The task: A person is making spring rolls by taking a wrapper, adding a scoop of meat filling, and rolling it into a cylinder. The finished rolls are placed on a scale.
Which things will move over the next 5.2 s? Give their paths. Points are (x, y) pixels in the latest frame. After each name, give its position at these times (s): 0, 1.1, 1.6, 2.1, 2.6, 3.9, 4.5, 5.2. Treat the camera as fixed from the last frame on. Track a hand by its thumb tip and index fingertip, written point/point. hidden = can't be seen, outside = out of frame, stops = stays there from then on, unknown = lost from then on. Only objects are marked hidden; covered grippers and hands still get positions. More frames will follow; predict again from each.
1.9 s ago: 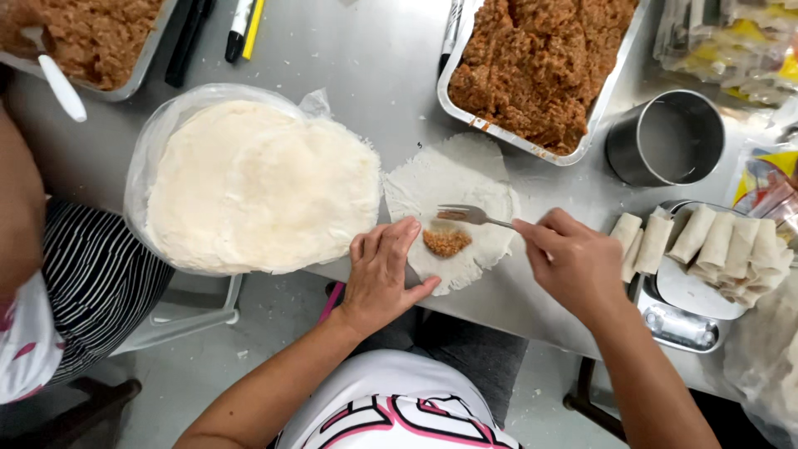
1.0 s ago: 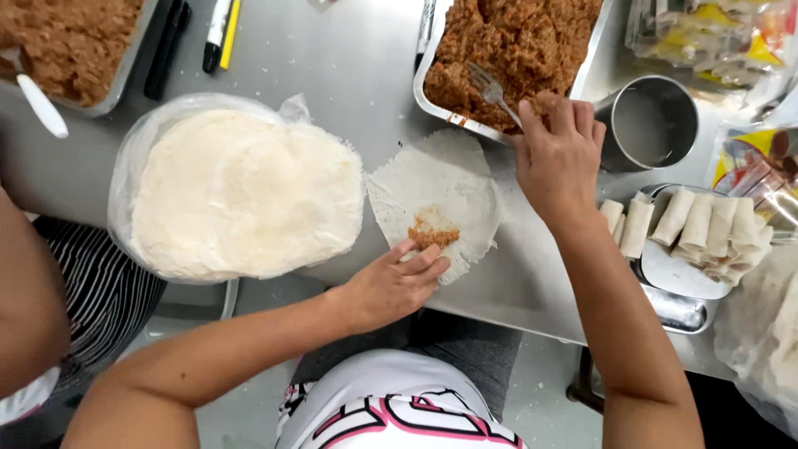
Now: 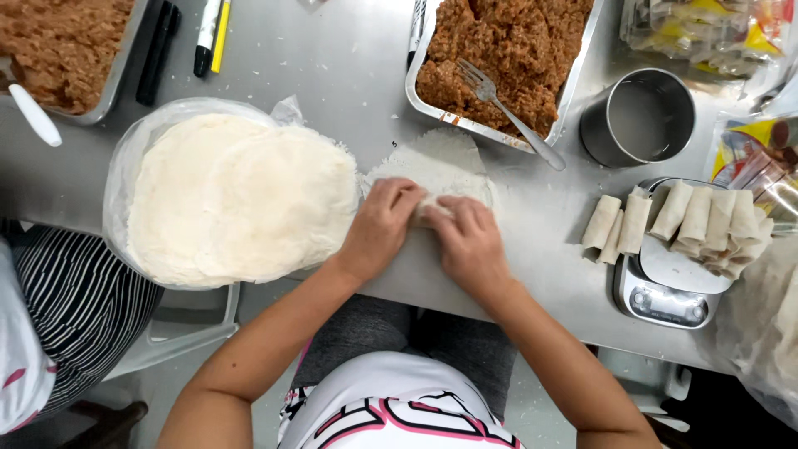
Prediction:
spring roll wrapper: (430, 181) (439, 179) (454, 224) (452, 232) (448, 262) (458, 219) (466, 209) (472, 186)
left hand: (416, 203)/(425, 196) (434, 229)/(434, 227) (446, 264)/(453, 258) (441, 291)/(432, 283) (439, 298)/(433, 285) (441, 243)/(446, 229) (449, 210)/(447, 206) (462, 196)/(460, 180)
right hand: (431, 224)/(426, 216) (448, 222)/(446, 211) (623, 111)/(635, 112) (479, 184)/(527, 150) (433, 235)/(432, 190) (454, 247)/(464, 234) (461, 216)/(473, 201) (469, 197)/(472, 175)

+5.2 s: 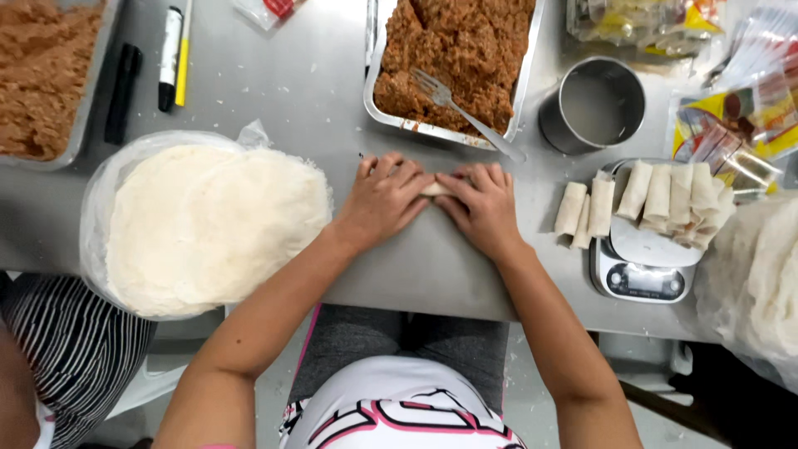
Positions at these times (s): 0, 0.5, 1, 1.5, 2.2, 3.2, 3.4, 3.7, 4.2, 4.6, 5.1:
metal fork: (464, 114) (464, 114) (464, 114) (464, 114) (464, 114) (464, 114) (464, 114) (464, 114) (466, 114) (477, 98) (449, 259)
spring roll wrapper: (435, 188) (426, 324) (585, 195) stops
spring roll wrapper: hidden hidden hidden hidden (440, 239) (479, 250) (459, 267) (449, 220) (424, 237) stops
thin stack of wrappers: (262, 226) (262, 226) (260, 227) (424, 247) (437, 249) (290, 218) (281, 222) stops
left hand: (429, 198)/(426, 183) (417, 326)/(422, 305) (313, 254)/(307, 235) (363, 228)/(380, 224) (400, 271)/(391, 242) (321, 235)/(264, 173) (426, 259)/(439, 232) (380, 198)/(404, 192) (463, 265)/(459, 206) (407, 282)/(389, 236) (404, 284)/(383, 237)
right hand: (437, 199)/(437, 177) (434, 323)/(434, 307) (526, 214)/(552, 206) (435, 257)/(453, 227) (427, 266)/(423, 248) (484, 251)/(505, 268) (472, 269)/(467, 250) (461, 294)/(458, 274) (496, 137)/(484, 119) (522, 131)/(506, 118) (499, 272)/(483, 266)

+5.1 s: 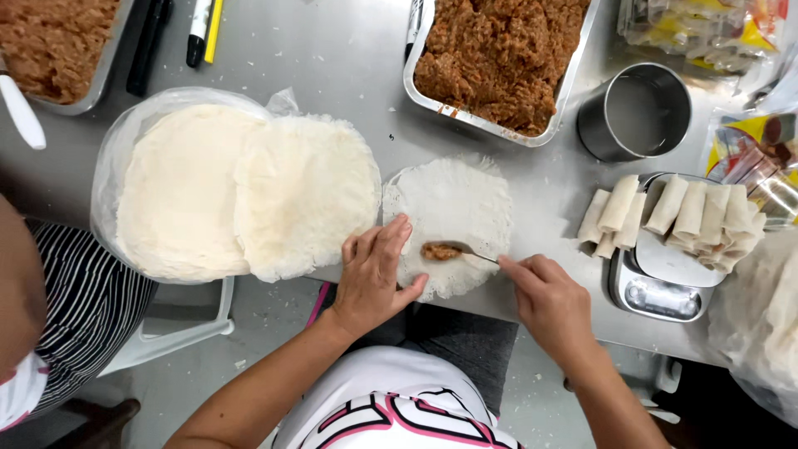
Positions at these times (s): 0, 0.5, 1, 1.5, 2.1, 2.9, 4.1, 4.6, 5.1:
metal fork: (474, 253) (521, 167) (529, 121) stops
spring roll wrapper: (449, 227) (447, 229) (449, 198) (458, 209) (471, 209) (458, 229) (455, 223) (459, 215) (466, 200)
left hand: (423, 273)/(411, 223) (420, 285)/(419, 278) (449, 240)/(450, 220) (426, 222)/(422, 219) (451, 253)/(470, 245) (436, 261)/(452, 259) (436, 249)/(435, 246) (443, 233)/(446, 231) (452, 200)/(452, 199)
right hand: (522, 273)/(506, 264) (562, 187)/(553, 178) (461, 231)/(453, 216) (429, 251)/(425, 234) (492, 257)/(496, 247) (616, 97)/(619, 115) (455, 254)/(461, 248) (460, 238)/(470, 234) (466, 209)/(477, 201)

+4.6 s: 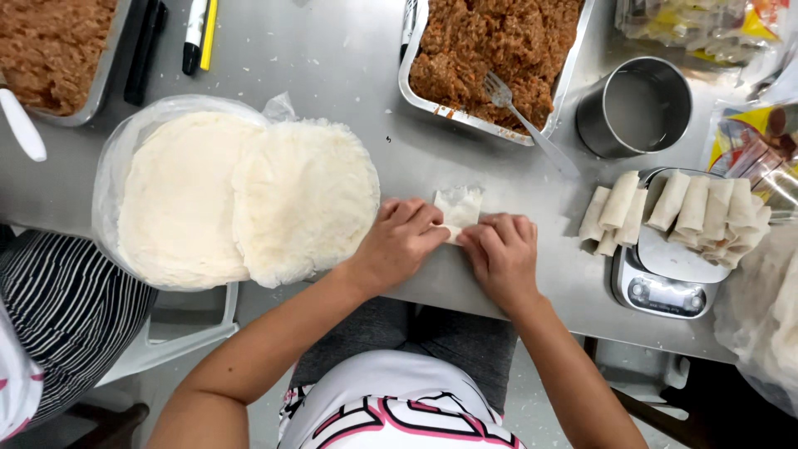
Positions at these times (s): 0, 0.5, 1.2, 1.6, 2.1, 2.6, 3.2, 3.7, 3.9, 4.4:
spring roll wrapper: (456, 216) (463, 201) (465, 194) (444, 322) (657, 200) stops
thin stack of wrappers: (305, 201) (305, 201) (305, 201) (305, 201) (302, 195) (308, 196) (454, 200) (460, 207) (448, 211) (452, 218)
left hand: (442, 234)/(444, 232) (449, 201)/(450, 200) (453, 198)/(458, 192) (414, 313)/(443, 311) (341, 234)/(344, 224) (365, 232)/(363, 227) (383, 215)/(396, 210) (401, 243)/(405, 242) (402, 251)/(406, 253) (402, 257)/(393, 263)
right hand: (458, 238)/(469, 234) (463, 210)/(474, 201) (466, 206)/(467, 186) (447, 327)/(449, 307) (631, 217)/(637, 215) (449, 269)/(460, 240) (456, 245)/(467, 221) (401, 260)/(409, 243) (408, 259)/(407, 248) (409, 259)/(403, 260)

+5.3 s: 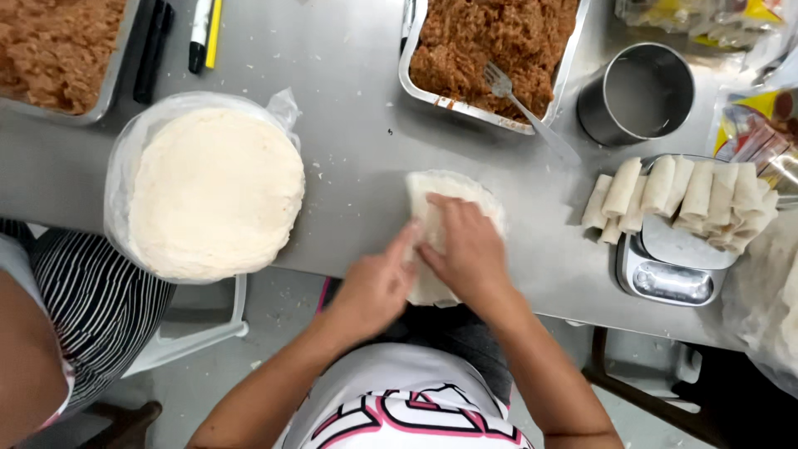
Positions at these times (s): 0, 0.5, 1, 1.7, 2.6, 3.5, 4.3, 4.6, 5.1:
metal fork: (524, 109) (524, 109) (524, 109) (524, 116) (512, 87) (468, 250) (492, 169) (505, 90) (514, 103)
spring roll wrapper: (443, 215) (459, 230) (466, 268) (437, 230) (439, 228) (439, 228) (439, 228) (437, 226) (430, 194)
thin stack of wrappers: (449, 243) (416, 252) (297, 180) stops
left hand: (406, 280)/(415, 230) (386, 241)/(393, 203) (389, 232)/(342, 144) (489, 243)/(485, 192) (428, 265)/(411, 222) (431, 280)/(409, 226) (424, 281)/(409, 234) (405, 264)/(409, 258) (442, 243)/(440, 226)
right hand: (433, 240)/(437, 208) (464, 231)/(455, 204) (487, 252)/(473, 237) (529, 141)/(546, 137) (531, 99)/(522, 92) (505, 263)/(488, 257) (523, 189)/(513, 184) (524, 107)/(513, 89) (442, 241)/(440, 225)

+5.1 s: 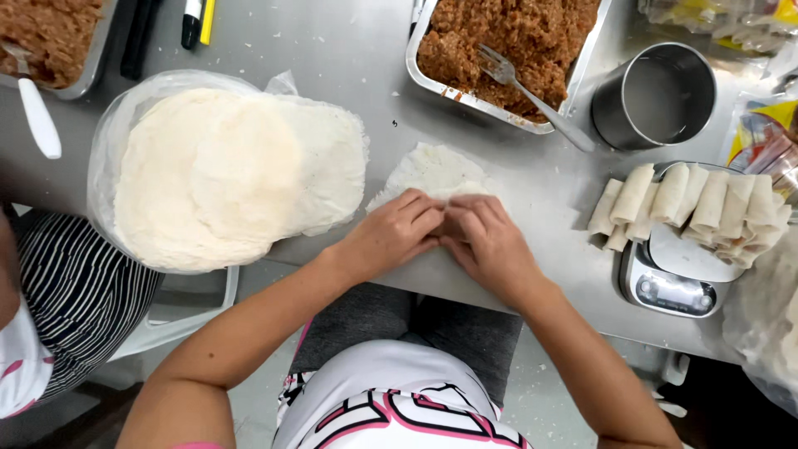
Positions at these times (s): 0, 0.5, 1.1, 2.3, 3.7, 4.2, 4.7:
spring roll wrapper: (434, 185) (448, 197) (469, 202) (446, 240) (451, 208) (457, 199) (439, 292)
left hand: (444, 238)/(443, 220) (412, 221)/(411, 225) (443, 239)/(464, 233) (442, 292)/(433, 280) (440, 219)/(451, 209) (449, 208)/(456, 191) (438, 293)/(440, 279)
right hand: (444, 235)/(443, 218) (426, 245)/(423, 227) (483, 248)/(482, 238) (435, 227)/(430, 179) (462, 223)/(468, 217) (462, 207)/(464, 188) (443, 298)/(444, 275)

